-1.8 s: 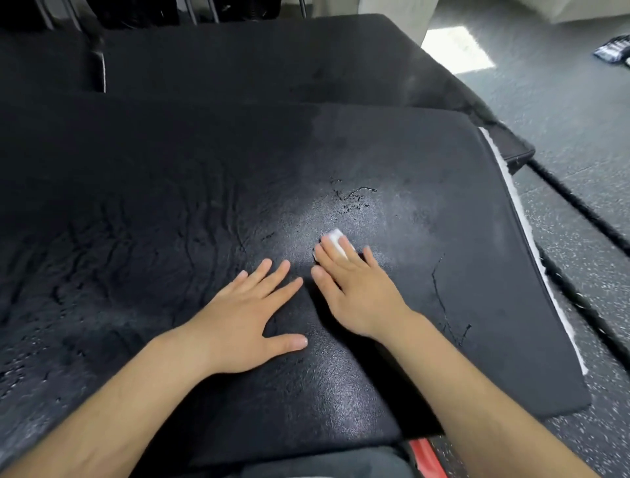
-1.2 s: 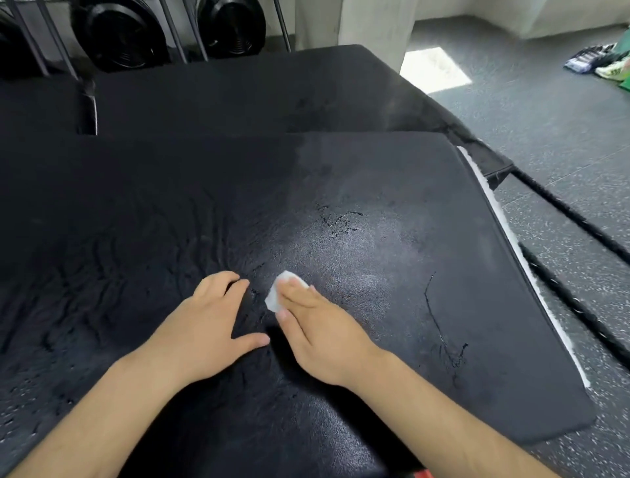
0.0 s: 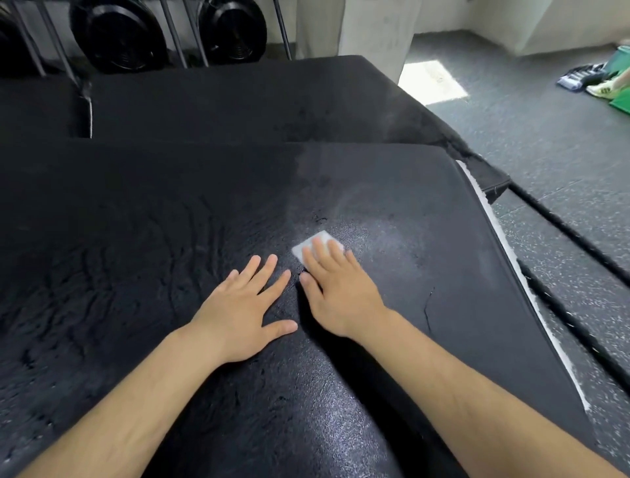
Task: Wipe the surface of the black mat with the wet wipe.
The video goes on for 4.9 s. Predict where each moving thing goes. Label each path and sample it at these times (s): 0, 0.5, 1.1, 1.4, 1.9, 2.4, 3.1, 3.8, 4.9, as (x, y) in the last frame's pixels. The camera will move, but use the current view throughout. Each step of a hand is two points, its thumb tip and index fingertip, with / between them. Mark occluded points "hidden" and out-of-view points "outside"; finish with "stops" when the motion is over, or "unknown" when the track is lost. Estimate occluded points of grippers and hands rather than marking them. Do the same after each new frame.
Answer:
white wet wipe: (316, 248) (305, 226) (304, 226) (304, 212) (312, 176) (291, 176) (307, 144) (337, 140) (314, 203)
left hand: (297, 326)/(292, 264) (299, 320)/(290, 263) (302, 304)/(292, 263) (303, 269)/(284, 198) (303, 269)/(282, 201) (304, 234)/(285, 203) (297, 227)/(280, 176) (314, 237)/(298, 181) (310, 248)/(296, 210)
right hand: (310, 273)/(308, 251) (308, 240)/(305, 221) (303, 245)/(298, 229) (296, 230)/(289, 218) (313, 187)/(309, 174) (287, 189)/(278, 188) (302, 155)/(302, 151) (332, 146)/(329, 140) (310, 222)/(301, 212)

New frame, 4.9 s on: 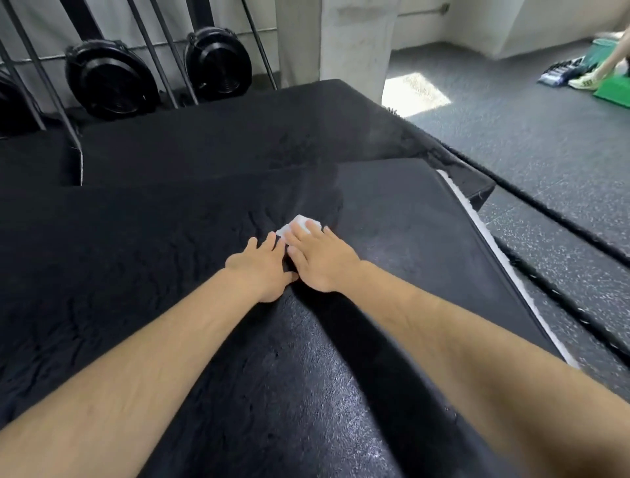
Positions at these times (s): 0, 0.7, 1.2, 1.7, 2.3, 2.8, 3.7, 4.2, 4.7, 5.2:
white wet wipe: (299, 228) (302, 272) (335, 265) (317, 330) (316, 332) (349, 337) (337, 399) (366, 401) outside outside
left hand: (298, 273)/(282, 236) (291, 286)/(277, 247) (271, 302)/(282, 274) (300, 353)/(297, 313) (298, 354)/(296, 316) (309, 382)/(303, 333) (312, 406)/(308, 346) (313, 440)/(320, 376) outside/(331, 407) outside/(329, 420)
right hand: (296, 248)/(288, 237) (302, 298)/(292, 274) (334, 281)/(329, 268) (318, 357)/(305, 328) (305, 362)/(295, 339) (356, 343)/(338, 326) (356, 433)/(327, 398) (379, 432)/(355, 390) outside outside

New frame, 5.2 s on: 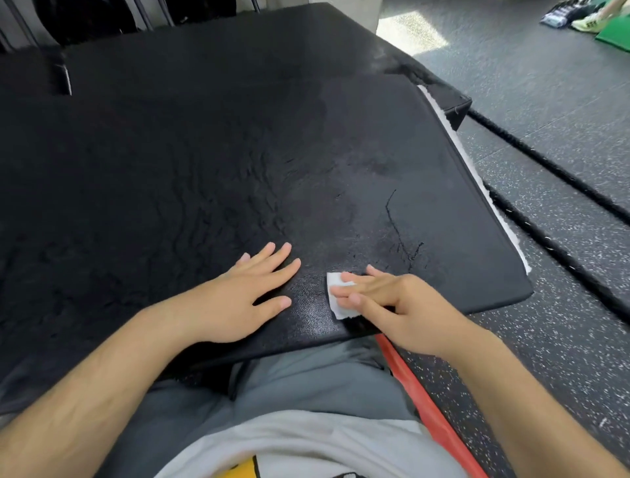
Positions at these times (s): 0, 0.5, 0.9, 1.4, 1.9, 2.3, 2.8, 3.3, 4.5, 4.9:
white wet wipe: (342, 295) (334, 301) (394, 297) (384, 284) (312, 259) (283, 243) (254, 268) (302, 267) (290, 230) (300, 201)
black mat with white edge: (261, 217) (261, 217) (269, 211) (268, 202) (232, 185) (204, 168) (225, 182) stops
left hand: (289, 299)/(305, 259) (320, 337)/(338, 279) (282, 361)/(340, 300) (262, 334)/(328, 309) (190, 295)/(250, 262) (225, 283)/(257, 245) (201, 307)/(237, 269) (246, 309)/(265, 267) (259, 251)/(275, 242) (260, 228)/(257, 200)
right hand: (353, 297)/(336, 302) (344, 319)/(339, 317) (406, 315)/(387, 299) (406, 298)/(381, 286) (335, 275)/(310, 259) (292, 267)/(277, 249) (265, 290)/(252, 280) (313, 280)/(298, 275) (287, 251)/(285, 234) (291, 217)/(294, 203)

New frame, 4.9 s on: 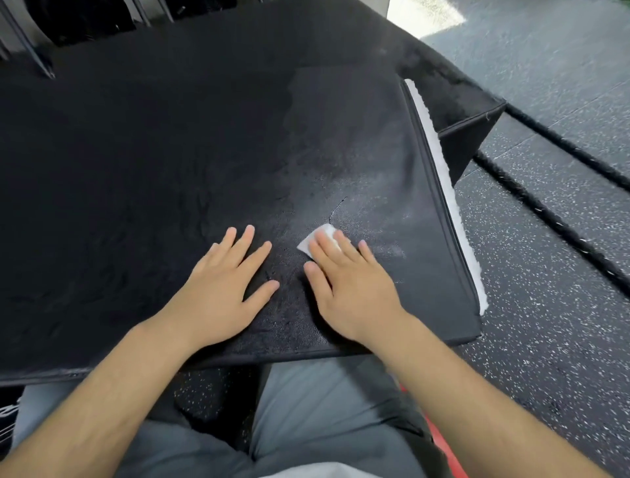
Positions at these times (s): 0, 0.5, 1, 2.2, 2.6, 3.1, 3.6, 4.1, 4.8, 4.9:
white wet wipe: (319, 241) (285, 236) (304, 191) (271, 193) (289, 182) (296, 149) (283, 158) (293, 129) (301, 108) (289, 109)
left hand: (274, 281)/(268, 238) (270, 285)/(267, 238) (271, 282)/(267, 235) (269, 225)/(252, 189) (275, 225)/(254, 188) (286, 205)/(265, 164) (285, 203)/(265, 162) (286, 171)/(267, 155) (289, 173)/(268, 136) (291, 175)/(268, 138)
right hand: (310, 266)/(310, 240) (281, 267)/(278, 246) (292, 214)/(292, 208) (269, 211)/(282, 219) (303, 193)/(303, 201) (307, 156)/(297, 160) (308, 174)/(280, 167) (311, 141)/(296, 143) (311, 119)/(299, 127) (291, 125)/(283, 135)

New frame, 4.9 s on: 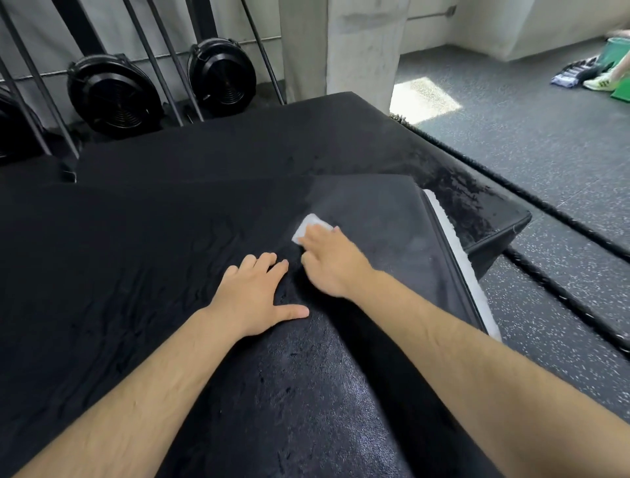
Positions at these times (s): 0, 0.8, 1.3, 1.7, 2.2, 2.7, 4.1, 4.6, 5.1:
white wet wipe: (310, 229) (324, 190) (320, 174) (340, 173) (333, 203) (350, 214) (374, 284) (350, 351) (380, 375)
left hand: (311, 308)/(285, 256) (316, 277)/(294, 216) (316, 276)/(295, 216) (314, 275)/(294, 215) (316, 274)/(295, 216) (314, 275)/(302, 245) (323, 355)/(319, 305) (325, 362)/(321, 318) (321, 413)/(333, 369)
right hand: (312, 248)/(302, 252) (329, 199)/(314, 194) (325, 181)/(313, 178) (339, 182)/(330, 176) (327, 217)/(320, 214) (347, 219)/(345, 233) (373, 304)/(360, 295) (353, 385)/(339, 361) (386, 398)/(364, 388)

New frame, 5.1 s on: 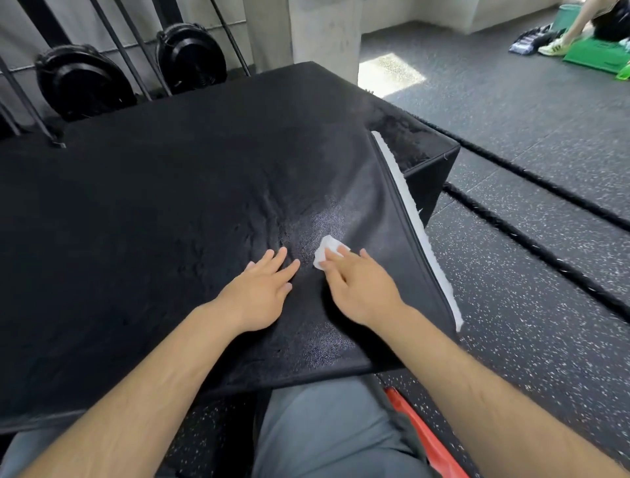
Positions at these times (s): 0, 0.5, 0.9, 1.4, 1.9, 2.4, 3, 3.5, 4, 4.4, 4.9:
white wet wipe: (329, 251) (322, 297) (344, 330) (322, 364) (392, 355) (361, 344) (355, 312) (346, 296) (349, 266) (352, 253) (331, 258)
left hand: (286, 281)/(295, 255) (284, 313)/(297, 285) (286, 323)/(301, 291) (284, 348)/(307, 318) (280, 353)/(305, 317) (321, 349)/(337, 327) (332, 322)/(337, 288) (335, 316)/(333, 289) (339, 311)/(326, 264) (342, 308)/(327, 264) (334, 283)/(318, 236)
right hand: (332, 262)/(319, 267) (329, 312)/(312, 317) (356, 339)/(347, 350) (332, 364)/(325, 377) (401, 351)/(394, 352) (368, 348)/(359, 353) (365, 320)/(350, 323) (357, 300)/(347, 302) (356, 270)/(346, 270) (360, 258)/(349, 260) (343, 267)/(330, 269)

